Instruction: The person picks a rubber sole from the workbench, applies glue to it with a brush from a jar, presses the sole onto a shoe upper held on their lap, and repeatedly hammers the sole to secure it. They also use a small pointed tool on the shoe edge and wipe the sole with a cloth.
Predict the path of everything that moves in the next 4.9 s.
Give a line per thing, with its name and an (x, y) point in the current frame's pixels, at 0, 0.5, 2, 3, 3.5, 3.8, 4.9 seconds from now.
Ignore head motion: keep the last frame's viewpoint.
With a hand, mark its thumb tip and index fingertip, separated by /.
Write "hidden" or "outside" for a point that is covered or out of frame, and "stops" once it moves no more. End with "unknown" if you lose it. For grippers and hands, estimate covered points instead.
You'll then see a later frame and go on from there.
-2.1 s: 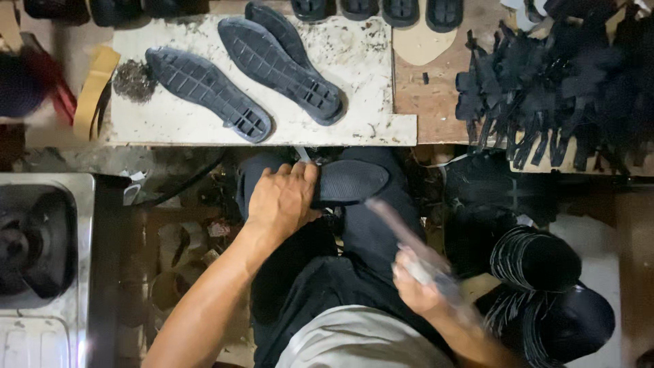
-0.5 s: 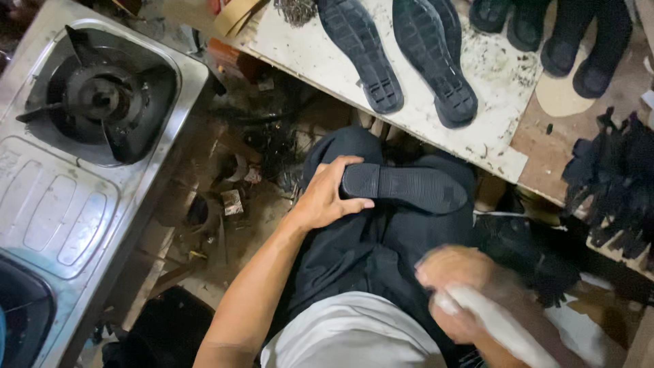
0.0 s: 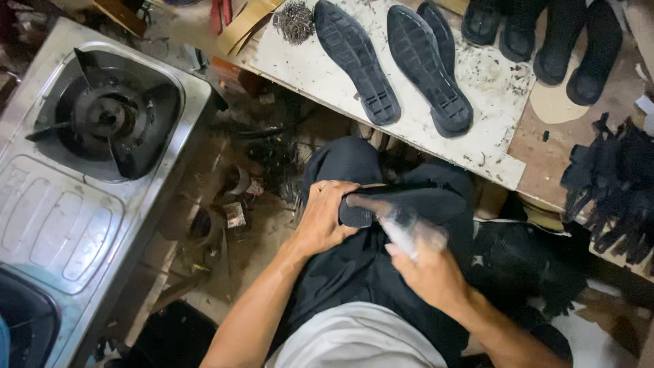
black shoe on wooden last: (401, 203) (400, 206) (402, 229) (398, 232) (407, 218) (400, 231) (401, 240)
hammer with white wrapped handle: (403, 233) (450, 249) (528, 174) stops
left hand: (356, 230)/(354, 186) (363, 227)/(354, 184) (391, 254)/(393, 228) (395, 257)/(389, 227) (413, 270)/(389, 218) (399, 260)/(381, 229) (401, 265)/(386, 231)
right hand: (404, 260)/(409, 240) (428, 270)/(435, 247) (462, 239)/(467, 221) (421, 270)/(420, 253) (422, 264)/(432, 236) (425, 272)/(429, 243) (428, 256)/(429, 238)

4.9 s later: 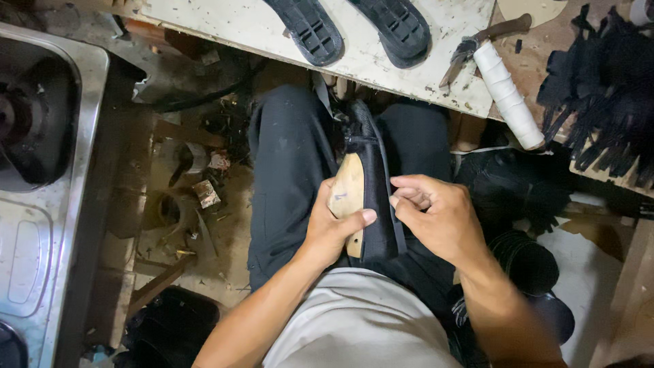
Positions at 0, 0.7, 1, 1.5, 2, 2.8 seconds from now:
black shoe on wooden last: (368, 186) (354, 183) (342, 186) (358, 188) stops
left hand: (370, 213)/(352, 180) (358, 204)/(338, 178) (349, 204)/(327, 165) (372, 204)/(331, 167) (371, 199)/(342, 169) (366, 205)/(334, 157)
right hand: (397, 198)/(397, 179) (396, 220)/(392, 196) (387, 228)/(386, 205) (390, 198)/(392, 186) (402, 224)/(397, 192) (500, 137)/(517, 118)

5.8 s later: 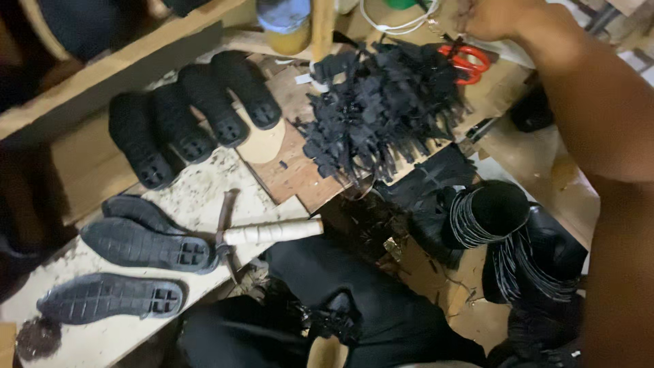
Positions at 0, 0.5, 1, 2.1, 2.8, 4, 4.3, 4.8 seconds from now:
clear plastic glue jar: hidden (576, 184) (591, 178) (277, 144) (269, 132) stops
round pink lid: hidden (594, 180) (609, 183) (267, 130) (260, 118) stops
thin metal applicator tool: hidden hidden hidden hidden (241, 153) (236, 167) (230, 182) (230, 182)

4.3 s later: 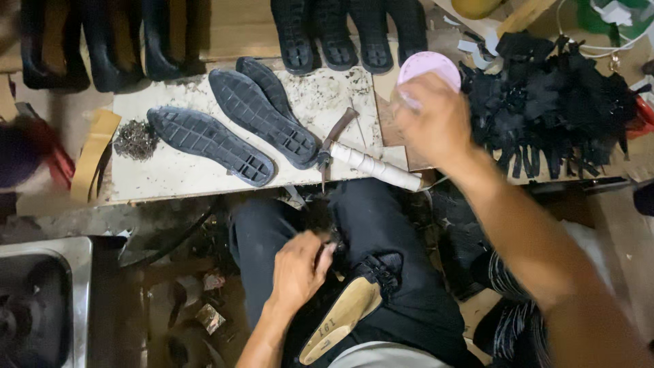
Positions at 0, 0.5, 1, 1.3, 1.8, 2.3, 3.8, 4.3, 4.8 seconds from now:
black shoe on wooden last: (352, 307) (352, 307) (352, 307) (352, 307) (352, 307) (355, 294) (342, 253) (347, 263) (344, 268)
round pink lid: (429, 76) (425, 76) (442, 63) (435, 53) (443, 66) stops
thin metal applicator tool: (358, 123) (358, 123) (358, 123) (358, 123) (358, 123) hidden (378, 231) (470, 133) (451, 88)
left hand: (337, 247)/(328, 236) (419, 125)/(410, 24) (431, 128)/(405, 25) (421, 125)/(404, 27) (353, 183)/(336, 146) (348, 330)/(334, 274) (357, 270)/(317, 241) (350, 275)/(335, 243) (343, 270)/(333, 249)
right hand: (391, 101)/(395, 87) (402, 114)/(406, 45) (412, 70)/(411, 51) (400, 45)/(400, 59) (389, 100)/(387, 99) (361, 117)/(356, 99) (382, 268)/(368, 231) (483, 131)/(477, 123) (449, 88)/(452, 83)

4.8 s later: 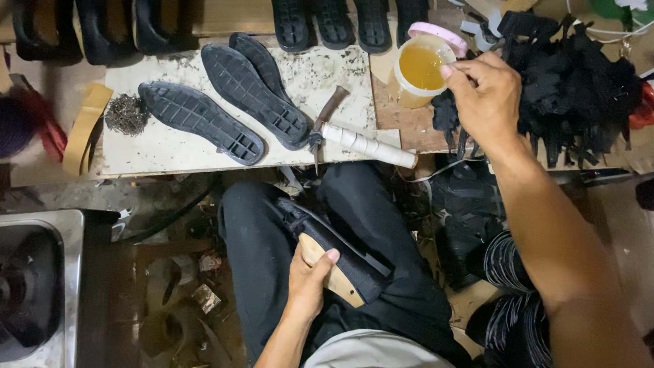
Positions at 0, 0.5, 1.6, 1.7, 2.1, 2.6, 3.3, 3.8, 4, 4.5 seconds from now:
black shoe on wooden last: (335, 252) (328, 250) (324, 236) (324, 235) (323, 237) (320, 238) (312, 237) (312, 246) stops
thin metal applicator tool: (450, 68) (450, 69) (367, 228) (365, 227) (363, 232) (370, 239) (378, 243) (458, 81) (450, 67) (452, 69)
left hand: (333, 254)/(325, 234) (326, 250)/(317, 230) (330, 234)/(313, 216) (331, 235)/(313, 216) (331, 236)/(314, 220) (321, 238)/(308, 220) (313, 237)/(299, 216) (313, 245)/(299, 222) stops
right hand: (448, 69)/(451, 64) (456, 67)/(456, 64) (374, 232)/(375, 220) (371, 233)/(373, 222) (368, 237)/(367, 227) (377, 244)/(378, 237) (387, 246)/(388, 239) (474, 92)/(473, 85) (452, 72)/(455, 67) (458, 73)/(460, 73)

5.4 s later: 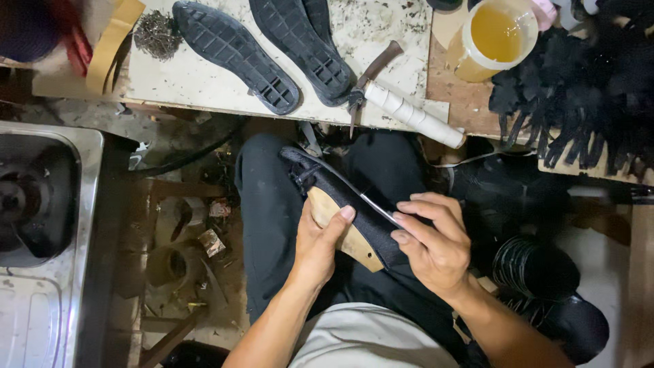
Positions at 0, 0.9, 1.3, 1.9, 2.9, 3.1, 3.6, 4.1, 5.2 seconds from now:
black shoe on wooden last: (344, 210) (344, 211) (343, 211) (340, 210) (329, 217) (326, 220) (323, 216) (326, 205) (328, 205)
thin metal applicator tool: (386, 215) (386, 221) (404, 241) (398, 238) (544, 85) (539, 44) (535, 51) (452, 161) (399, 235)
left hand: (348, 210)/(336, 189) (349, 213)/(338, 192) (344, 213)/(332, 190) (342, 211)/(334, 189) (324, 215)/(322, 192) (327, 227)/(322, 200) (322, 221)/(319, 197) (326, 209)/(320, 185) (333, 212)/(322, 186)
right hand: (393, 230)/(398, 213) (389, 241)/(394, 226) (405, 256)/(410, 243) (398, 252)/(402, 239) (560, 105)/(557, 95) (548, 59)/(552, 51) (552, 61)/(553, 56) (489, 161)/(475, 162) (406, 243)/(408, 234)

